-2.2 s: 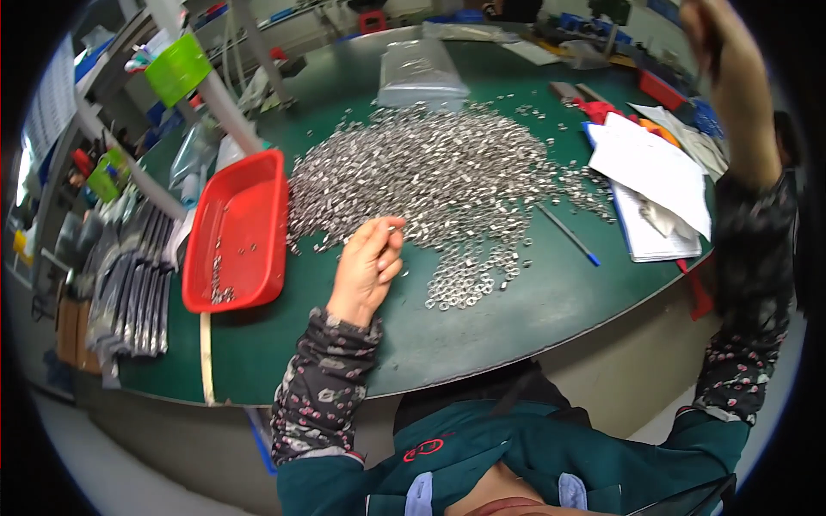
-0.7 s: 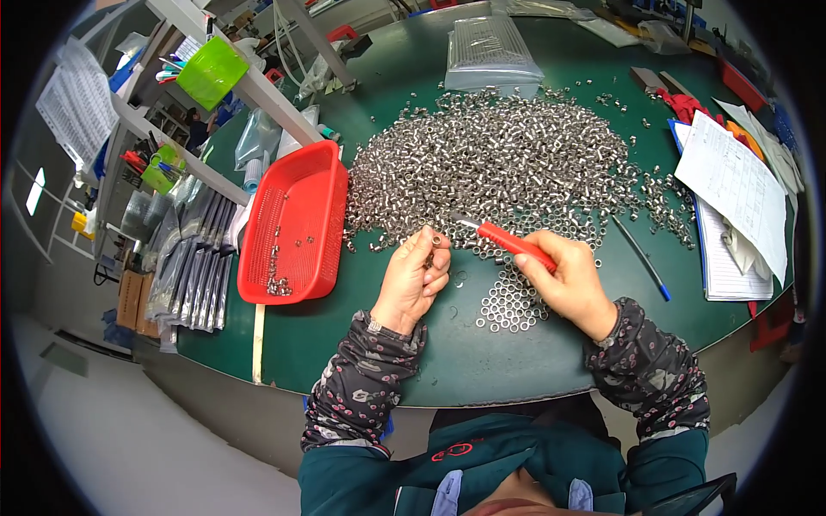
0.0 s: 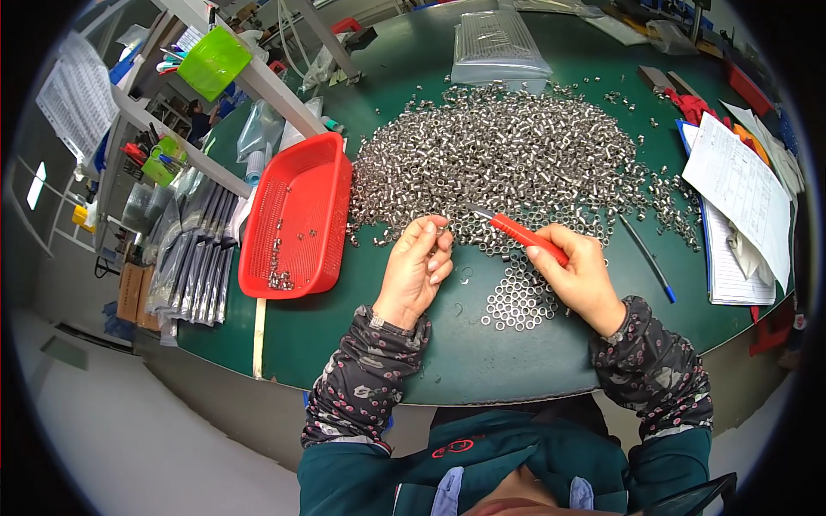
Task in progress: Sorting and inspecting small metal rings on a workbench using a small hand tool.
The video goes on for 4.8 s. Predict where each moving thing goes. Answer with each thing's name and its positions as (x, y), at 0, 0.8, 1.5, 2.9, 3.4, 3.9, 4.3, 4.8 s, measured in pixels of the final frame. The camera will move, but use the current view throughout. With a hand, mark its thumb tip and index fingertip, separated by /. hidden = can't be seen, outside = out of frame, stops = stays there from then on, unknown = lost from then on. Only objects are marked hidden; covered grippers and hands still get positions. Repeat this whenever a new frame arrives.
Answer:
red utility knife: (519, 233) (509, 248) (504, 255) (504, 247) (503, 258) (515, 237) (510, 245) (506, 252)
left hand: (429, 224)/(443, 223) (428, 224)/(442, 227) (431, 224)/(448, 228) (430, 223)/(438, 238) (433, 224)/(442, 240) (427, 221)/(442, 241) (432, 225)/(447, 227) (436, 226)/(445, 227)
right hand: (532, 251)/(534, 246) (523, 264)/(528, 256) (520, 272)/(528, 266) (524, 272)/(533, 257) (519, 275)/(529, 268) (530, 257)/(538, 245) (526, 263)/(532, 253) (522, 269)/(528, 263)

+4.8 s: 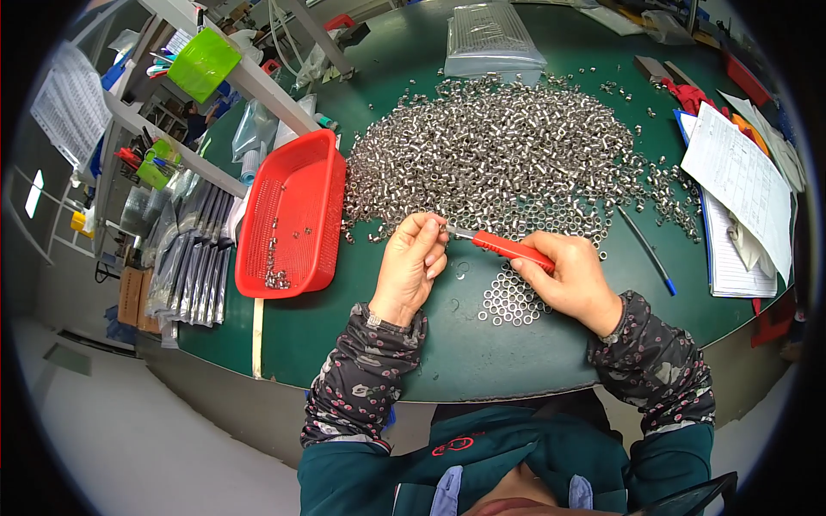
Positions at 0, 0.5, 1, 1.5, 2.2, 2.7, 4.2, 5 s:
red utility knife: (502, 246) (512, 229) (508, 233) (509, 235) (520, 216) (521, 211) (514, 218) (504, 248)
left hand: (430, 221)/(440, 222) (418, 215)/(436, 231) (414, 214)/(433, 231) (419, 217)/(434, 232) (269, 215)/(263, 195) (382, 241)/(371, 246) (436, 268)/(427, 262) (485, 262)/(486, 253)
right hand: (519, 263)/(525, 257) (526, 250)/(533, 239) (524, 254)/(527, 242) (523, 254)/(528, 243) (535, 237)/(539, 229) (535, 235)/(540, 229) (529, 242)/(534, 231) (507, 272)/(507, 251)

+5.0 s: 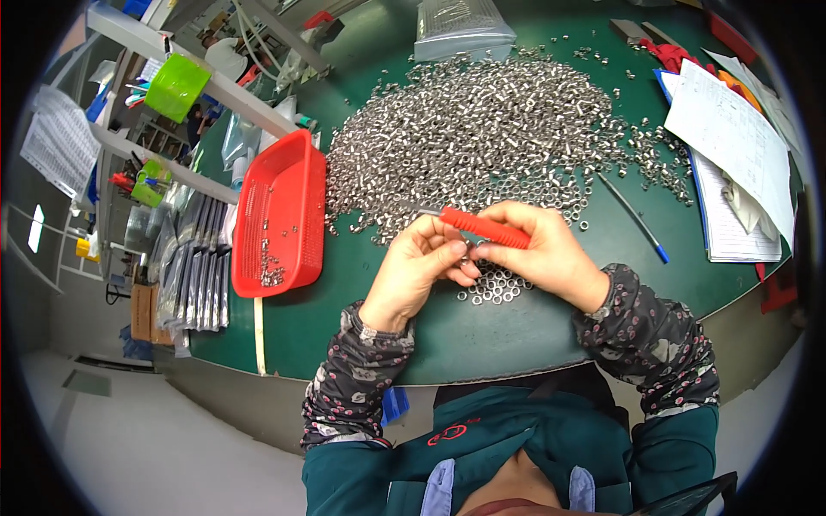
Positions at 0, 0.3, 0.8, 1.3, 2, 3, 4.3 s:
red utility knife: (476, 226) (473, 235) (475, 231) (476, 230) (479, 218) (432, 205) (441, 215)
small metal ring: (467, 249) (479, 254) (474, 253) (473, 250) (477, 249) (428, 230) (402, 212)
left hand: (460, 242)/(461, 233) (472, 250)/(479, 240) (465, 249)/(472, 236) (463, 245)/(466, 241) (441, 235)/(436, 226) (414, 217)/(411, 194) (390, 208)/(399, 202)
right hand: (482, 250)/(481, 229) (485, 260)/(481, 247) (481, 252)/(482, 242) (479, 254)/(477, 243) (479, 252)/(477, 248) (435, 236)/(438, 230) (445, 248)/(449, 236)

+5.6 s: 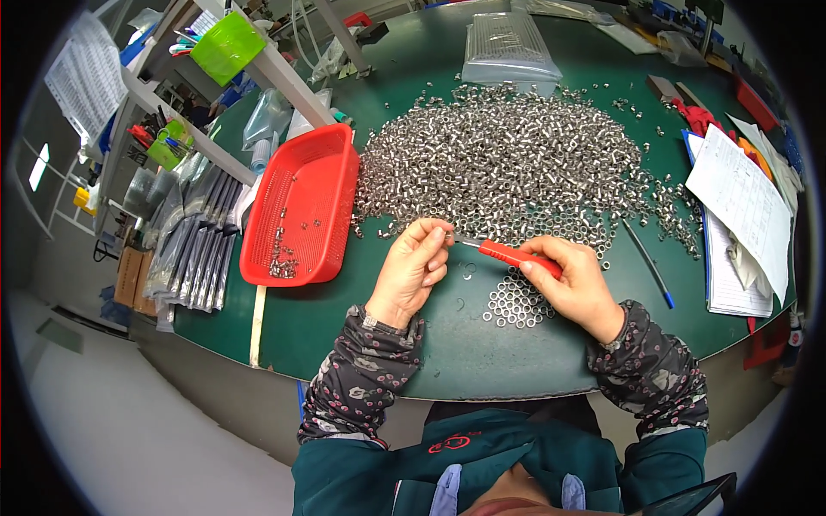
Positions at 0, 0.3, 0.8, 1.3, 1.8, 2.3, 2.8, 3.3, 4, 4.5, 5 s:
left hand: (436, 230)/(446, 228) (440, 234)/(447, 232) (438, 233)/(448, 235) (438, 232)/(448, 237) (440, 232)/(447, 239) (438, 231)/(444, 243) (439, 230)/(439, 247) (436, 229)/(440, 247) (440, 233)/(447, 238) stops

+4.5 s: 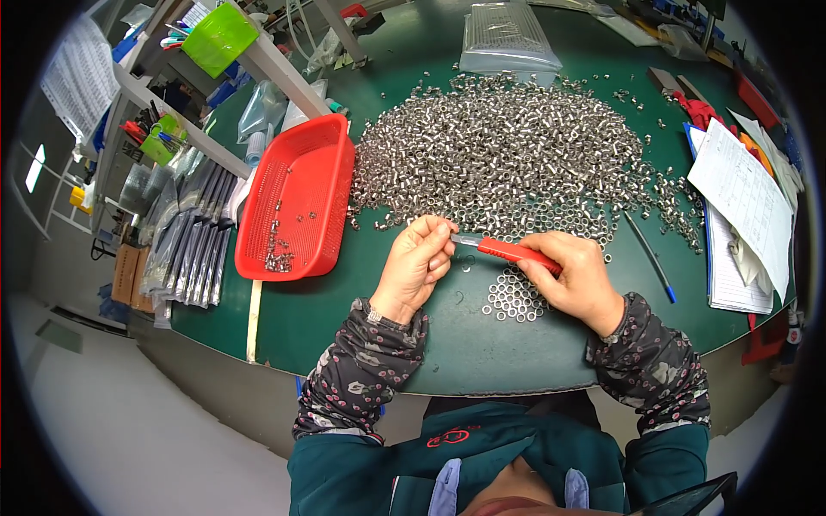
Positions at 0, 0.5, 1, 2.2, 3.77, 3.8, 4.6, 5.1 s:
red utility knife: (507, 252) (503, 250) (502, 249) (506, 256) (508, 256) (509, 256) (515, 251) (521, 229)
small metal ring: (453, 235) (450, 235) (449, 235) (450, 242) (457, 260) (458, 261) (464, 261) (430, 221)
left hand: (443, 226)/(450, 231) (438, 223)/(445, 234) (440, 224)/(442, 237) (437, 218)/(445, 244) (458, 244)/(444, 263) (459, 245)/(444, 264) (464, 245)/(449, 272) (418, 213)/(429, 214)
right hand: (525, 263)/(526, 248) (524, 262)/(526, 247) (523, 265)/(526, 247) (522, 267)/(523, 254) (537, 266)/(539, 246) (538, 266)/(539, 246) (548, 255)/(542, 238) (551, 239)/(546, 223)

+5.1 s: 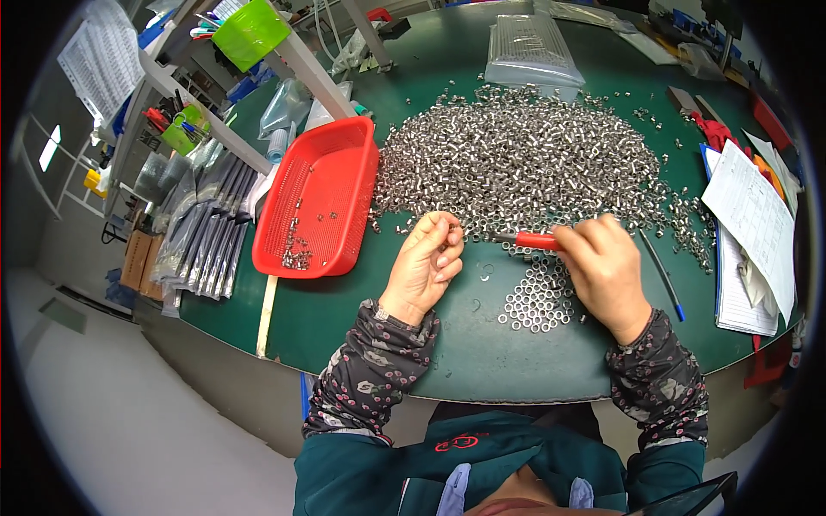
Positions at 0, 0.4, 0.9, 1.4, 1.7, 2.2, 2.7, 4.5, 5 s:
red utility knife: (541, 241) (533, 247) (530, 256) (534, 241) (538, 241) (536, 242) (533, 246) hidden hidden
small metal ring: (452, 228) (455, 231) (471, 238) (471, 235) (464, 233) (463, 230) (467, 232) (460, 241) (458, 236)
left hand: (440, 220)/(451, 221) (442, 225)/(452, 220) (464, 236)/(469, 229) (457, 233)/(471, 235) (452, 228)/(468, 236) (451, 225)/(470, 224) (454, 230)/(468, 226) (452, 234)/(466, 237) (450, 224)/(472, 225)
right hand: (568, 252)/(565, 236) (562, 262)/(563, 243) (547, 270)/(549, 257) (555, 261)/(562, 242) stops

